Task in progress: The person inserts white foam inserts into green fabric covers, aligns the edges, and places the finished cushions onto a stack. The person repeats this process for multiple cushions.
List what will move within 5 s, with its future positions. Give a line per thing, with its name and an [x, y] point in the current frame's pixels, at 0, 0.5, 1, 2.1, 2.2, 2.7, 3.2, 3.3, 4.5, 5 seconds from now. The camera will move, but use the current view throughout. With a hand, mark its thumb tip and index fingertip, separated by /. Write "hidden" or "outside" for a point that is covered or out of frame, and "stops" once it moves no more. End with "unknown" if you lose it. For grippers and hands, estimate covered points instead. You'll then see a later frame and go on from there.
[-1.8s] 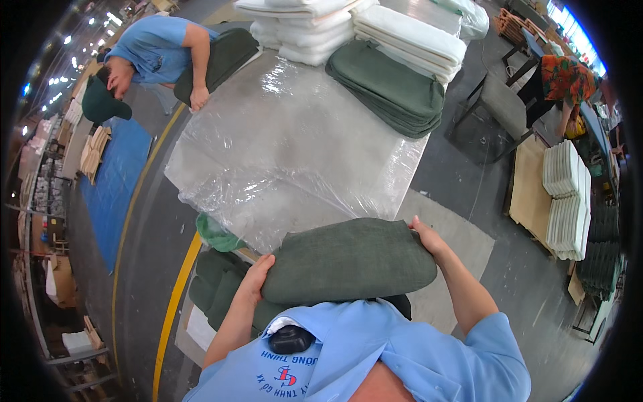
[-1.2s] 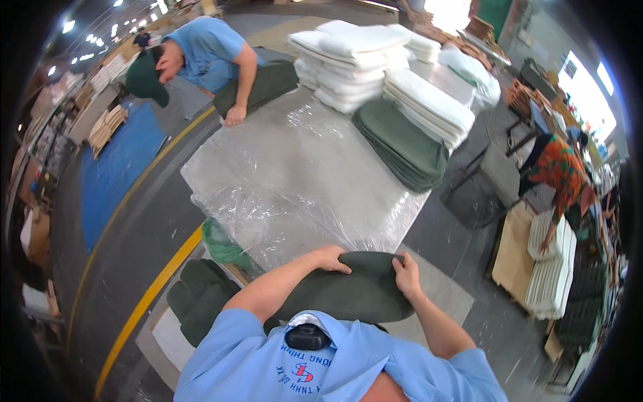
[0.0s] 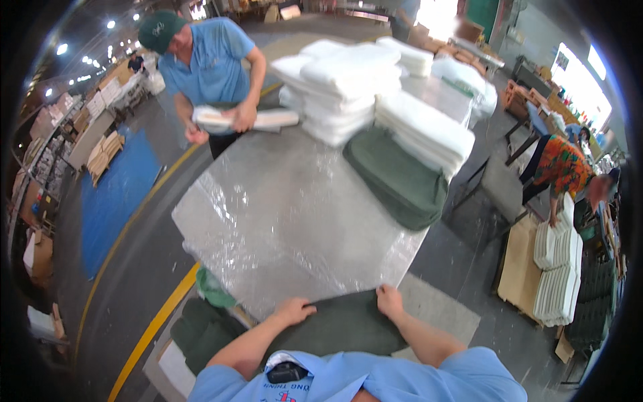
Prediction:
green fabric-covered cushion: [340, 326] [343, 334] [331, 334] [335, 313] [335, 313] [349, 294] [363, 285] [366, 285] [374, 298] [368, 279]
left hand: [318, 308]/[311, 307] [316, 299]/[310, 304] [264, 335]/[281, 341] [268, 314]/[270, 306] [262, 316]/[266, 311] [288, 340]/[303, 347] [355, 323]/[339, 294] [360, 320]/[342, 291] [349, 265]/[364, 272] [362, 237]/[373, 247]
right hand: [377, 288]/[380, 290] [384, 288]/[386, 288] [425, 323]/[408, 327] [419, 263]/[394, 267] [421, 263]/[392, 267] [390, 236]/[386, 215] [377, 226]/[379, 211] [381, 217]/[381, 206] [382, 238]/[378, 241] [375, 240]/[371, 243]

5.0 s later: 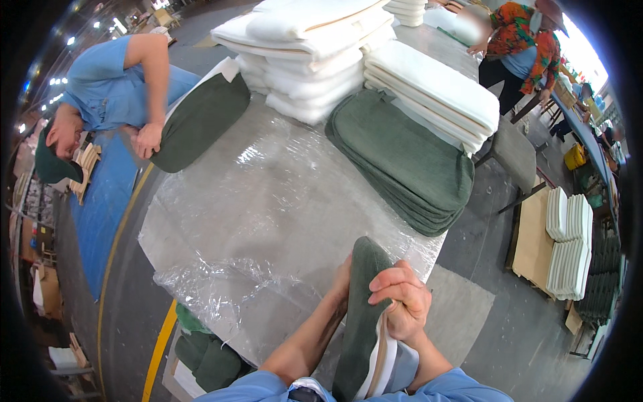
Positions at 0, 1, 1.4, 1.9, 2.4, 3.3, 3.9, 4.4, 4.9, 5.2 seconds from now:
green fabric-covered cushion: [372, 327] [359, 335] [352, 330] [343, 322] [347, 324] [347, 310] [350, 315] [347, 323] [350, 325] [340, 325]
left hand: [358, 248]/[374, 259] [362, 285]/[377, 297] [360, 291]/[373, 307] [336, 230]/[352, 258] [309, 194]/[341, 197] [337, 183]/[341, 188] [358, 164]/[368, 173] [411, 215]/[412, 215] [333, 207]/[358, 214] [307, 220]/[315, 220]
right hand: [380, 302]/[372, 299] [363, 354]/[358, 343] [365, 361]/[354, 355] [359, 349]/[348, 347] [345, 278]/[334, 270] [361, 195]/[340, 162] [332, 251]/[331, 244] [335, 269]/[336, 265] [348, 262]/[341, 257] [435, 292]/[423, 278]

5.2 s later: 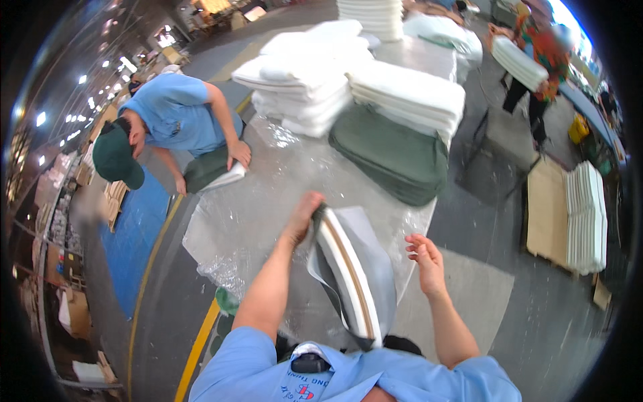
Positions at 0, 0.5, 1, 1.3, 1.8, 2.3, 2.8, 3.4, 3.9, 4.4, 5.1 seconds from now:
green fabric-covered cushion: [349, 276] [352, 278] [360, 293] [385, 290] [386, 290] [394, 291] [398, 288] [394, 285] [393, 287] [387, 287] [387, 287]
left hand: [317, 195]/[324, 198] [255, 275]/[261, 272] [280, 324]/[287, 317] [344, 343]/[334, 314] [407, 229]/[409, 212] [425, 224]/[431, 217] [422, 227]/[429, 219] [422, 220]/[429, 215] [414, 209]/[418, 216] [395, 215]/[402, 222] [336, 275]/[341, 276]
right hand: [420, 242]/[411, 234] [440, 264]/[422, 254] [442, 237]/[417, 238] [442, 204]/[417, 207] [428, 230]/[428, 240] [422, 232]/[426, 246] [430, 229]/[420, 231] [428, 226]/[418, 227] [410, 234]/[418, 244] [407, 240]/[409, 255] [426, 218]/[420, 219]

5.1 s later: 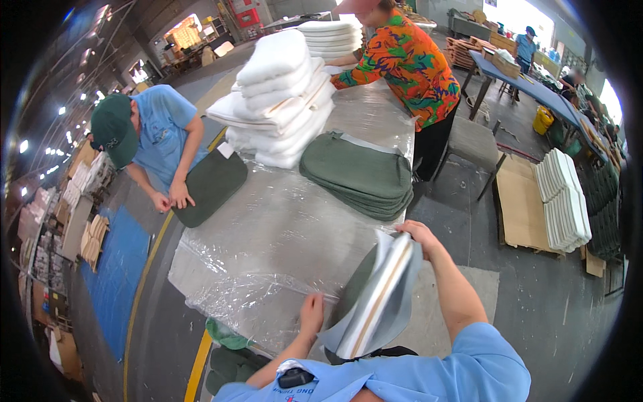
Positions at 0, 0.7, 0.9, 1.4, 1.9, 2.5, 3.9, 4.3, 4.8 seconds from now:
green fabric-covered cushion: [372, 296] [336, 323] [341, 324] [337, 324] [356, 343] [364, 340] [368, 344] [364, 342] [377, 328]
left hand: [322, 291]/[326, 293] [261, 351]/[278, 348] [268, 357]/[282, 353] [263, 357]/[275, 352] [288, 373]/[290, 364] [302, 356]/[295, 355] [321, 374]/[296, 362] [312, 356]/[282, 354] [303, 347]/[279, 351]
right hand: [398, 227]/[394, 230] [387, 257]/[376, 274] [391, 264]/[382, 276] [385, 268]/[376, 274] [393, 291]/[392, 282] [380, 292]/[385, 280] [390, 317]/[393, 290] [377, 298]/[390, 289] [386, 274]/[395, 278]

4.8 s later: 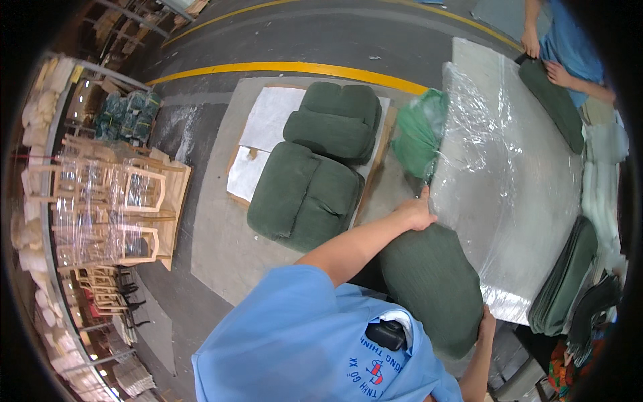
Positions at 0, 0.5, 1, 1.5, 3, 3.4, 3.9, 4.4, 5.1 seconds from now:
green fabric-covered cushion: [432, 286] [433, 282] [357, 237] [327, 198] stops
left hand: [435, 218]/[421, 183] [410, 226]/[402, 213] [283, 243]/[296, 240] [284, 273]/[286, 275] [321, 247]/[322, 244] [371, 287]/[370, 281] [419, 300]/[418, 292] [473, 259]/[471, 251] [468, 261]/[461, 254]
right hand: [486, 300]/[476, 306] [471, 326]/[466, 318] [394, 210]/[405, 184] [355, 209]/[369, 197] [362, 335]/[362, 336] [405, 364]/[410, 362] [394, 362]/[393, 363] [517, 324]/[514, 319] unknown

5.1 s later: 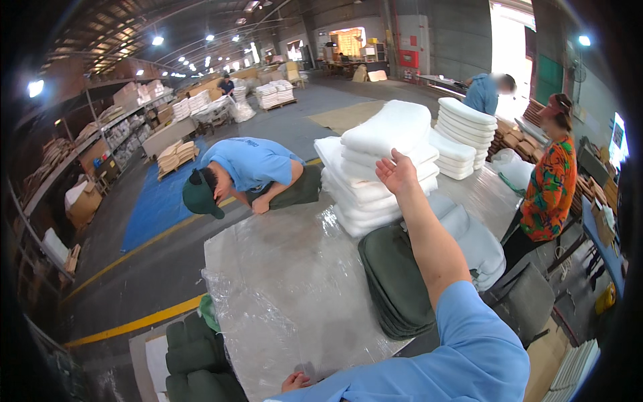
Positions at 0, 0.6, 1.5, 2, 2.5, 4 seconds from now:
white foam insert: [388, 127] [384, 115] [350, 179] [298, 345] [302, 346] [309, 348]
left hand: [301, 369]/[300, 368] [302, 368]/[302, 369] [282, 362]/[285, 358] [287, 369]/[290, 364] [269, 360]/[264, 348] [240, 360]/[246, 363]
right hand: [394, 146]/[390, 154] [394, 107]/[384, 121] [402, 207]/[388, 197] [348, 321]/[338, 321] [333, 323]/[335, 305] [368, 301]/[361, 315]

